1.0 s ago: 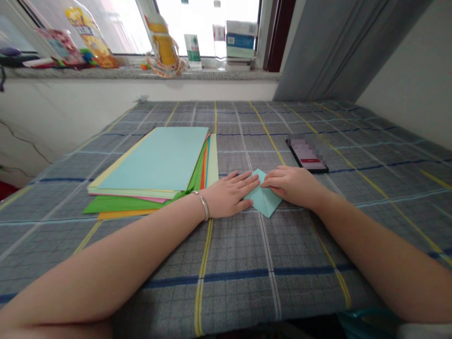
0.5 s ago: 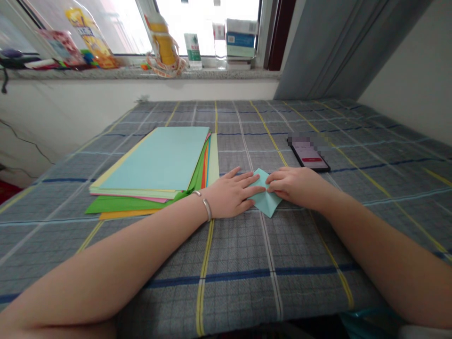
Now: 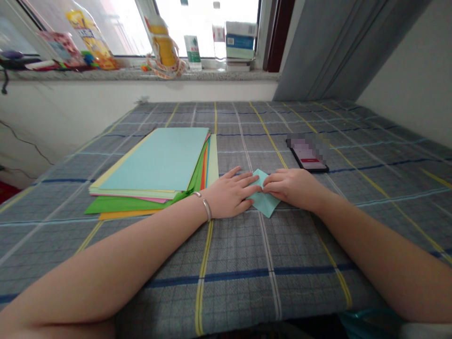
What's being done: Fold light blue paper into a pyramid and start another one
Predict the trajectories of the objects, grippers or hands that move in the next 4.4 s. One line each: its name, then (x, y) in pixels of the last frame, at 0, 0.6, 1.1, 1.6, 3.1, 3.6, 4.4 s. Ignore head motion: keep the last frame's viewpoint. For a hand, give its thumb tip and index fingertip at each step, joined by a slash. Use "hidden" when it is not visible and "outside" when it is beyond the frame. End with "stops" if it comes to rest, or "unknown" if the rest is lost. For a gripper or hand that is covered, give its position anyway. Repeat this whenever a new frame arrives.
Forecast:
light blue folded origami paper: (263, 193) (264, 192) (264, 192) (264, 192) (264, 187) (265, 171) (266, 163)
left hand: (253, 202)/(260, 191) (254, 202)/(261, 192) (245, 195)/(249, 194) unknown
right hand: (268, 192)/(266, 193) (276, 191)/(276, 195) (289, 190)/(291, 195) (295, 189)/(296, 197) (277, 174)/(275, 164) (277, 167)/(277, 162) (275, 172)/(275, 168)

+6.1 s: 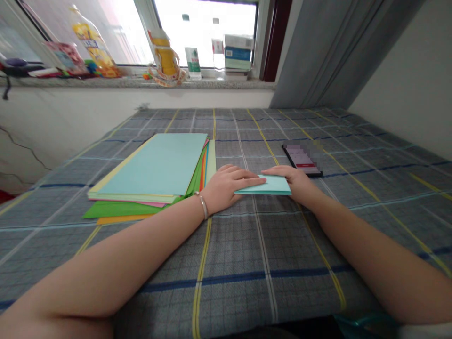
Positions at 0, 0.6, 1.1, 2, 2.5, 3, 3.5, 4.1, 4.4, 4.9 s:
light blue folded origami paper: (267, 186) (264, 168) (259, 174) (259, 195) (258, 196) (258, 196) (259, 195) (257, 185) stops
left hand: (246, 187)/(264, 181) (244, 171)/(248, 172) (239, 168)/(241, 166) (246, 188)/(251, 179) (245, 197)/(253, 186) (246, 209)/(247, 198) (250, 206)/(240, 204) (244, 185)/(239, 192) (246, 183)/(239, 187) (245, 182)/(240, 186)
right hand: (270, 183)/(261, 175) (276, 171)/(267, 171) (275, 169)/(270, 162) (269, 184)/(264, 181) (272, 187)/(268, 184) (269, 195)/(266, 193) (270, 212)/(265, 200) (267, 189)/(272, 195) (265, 182)/(271, 186) (262, 179)/(266, 183)

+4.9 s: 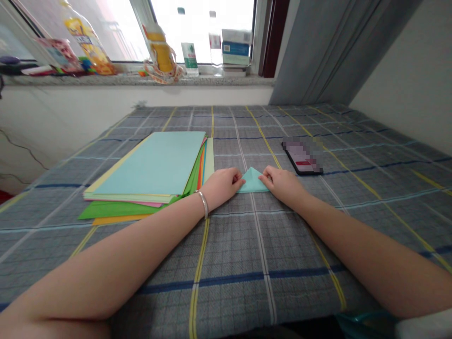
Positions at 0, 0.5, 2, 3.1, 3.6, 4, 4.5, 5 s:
light blue folded origami paper: (253, 182) (252, 183) (250, 184) (259, 183) (262, 185) stops
left hand: (243, 181)/(238, 185) (243, 182)/(240, 182) (227, 192)/(225, 194) (254, 195)/(261, 178) (256, 199)/(263, 182) (256, 201)/(269, 187) stops
right hand: (261, 177)/(265, 181) (260, 177)/(264, 181) (260, 178)/(265, 183) (270, 182)/(275, 184) (274, 186)/(283, 190) (268, 190)/(283, 192) (269, 191)/(282, 192) (277, 191)/(288, 192)

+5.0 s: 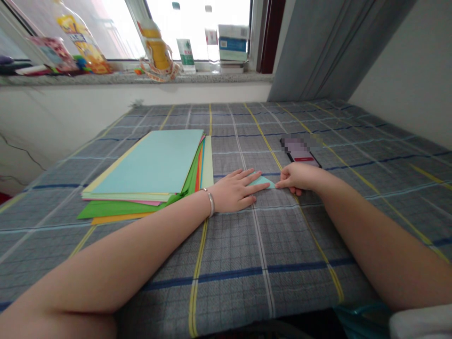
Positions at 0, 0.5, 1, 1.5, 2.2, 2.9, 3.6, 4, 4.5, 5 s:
light blue folded origami paper: (261, 182) (265, 182) (252, 179) (248, 180) (247, 180) (246, 180) (247, 180) (246, 180) (246, 180) (254, 181)
left hand: (256, 198)/(268, 185) (255, 199)/(265, 180) (245, 190)/(251, 183) (232, 189)/(240, 187) (240, 187)/(228, 188) (234, 189)/(223, 190) (236, 187)/(225, 190) (232, 191)/(228, 180) (222, 185)/(235, 173) (248, 186)/(254, 172)
right hand: (276, 188)/(286, 189) (275, 173)/(276, 174) (254, 185)/(261, 185) (252, 186)/(262, 185) unknown

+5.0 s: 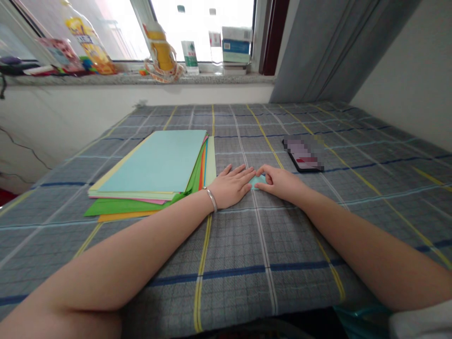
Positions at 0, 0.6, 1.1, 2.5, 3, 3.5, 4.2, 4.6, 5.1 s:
light blue folded origami paper: (256, 181) (256, 181) (257, 181) (257, 172) (257, 173) (256, 172) (257, 172) (257, 170) (257, 167)
left hand: (251, 186)/(257, 172) (255, 187)/(258, 172) (244, 189)/(252, 171) (253, 177)/(248, 171) (257, 175)/(251, 174) (259, 176)/(251, 176) (256, 176)/(251, 176) (252, 172)/(247, 174) (248, 169)/(242, 171)
right hand: (257, 185)/(258, 178) (261, 188)/(266, 182) (271, 189)/(278, 185) (269, 172)/(265, 173) (262, 175)/(260, 176) (261, 176)/(259, 177) (265, 175)/(261, 177) (271, 172)/(267, 174) (280, 168)/(279, 170)

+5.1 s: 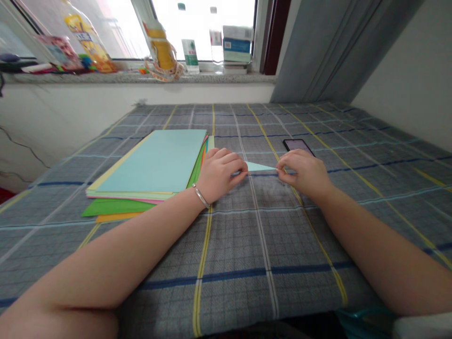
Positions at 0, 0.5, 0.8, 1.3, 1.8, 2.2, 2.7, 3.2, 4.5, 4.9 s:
light blue folded origami paper: (258, 168) (256, 172) (258, 172) (260, 170) (266, 163) (263, 168) (268, 163) (256, 173) (252, 173) (256, 177)
left hand: (249, 170)/(243, 172) (255, 177)/(250, 178) (253, 176)/(249, 179) (247, 172)/(244, 175) (240, 169)/(238, 171) (248, 172)/(242, 171) (244, 167)/(238, 169) (246, 168)/(247, 165) (245, 169)/(241, 165) (242, 169)/(245, 167)
right hand: (281, 169)/(280, 171) (258, 180)/(259, 180) (263, 177)/(264, 180) (273, 173)/(274, 176) (282, 166)/(282, 168) (277, 170)/(277, 173) (282, 166)/(282, 168) (266, 184)/(270, 185) (261, 173)/(259, 176) (265, 172)/(262, 174)

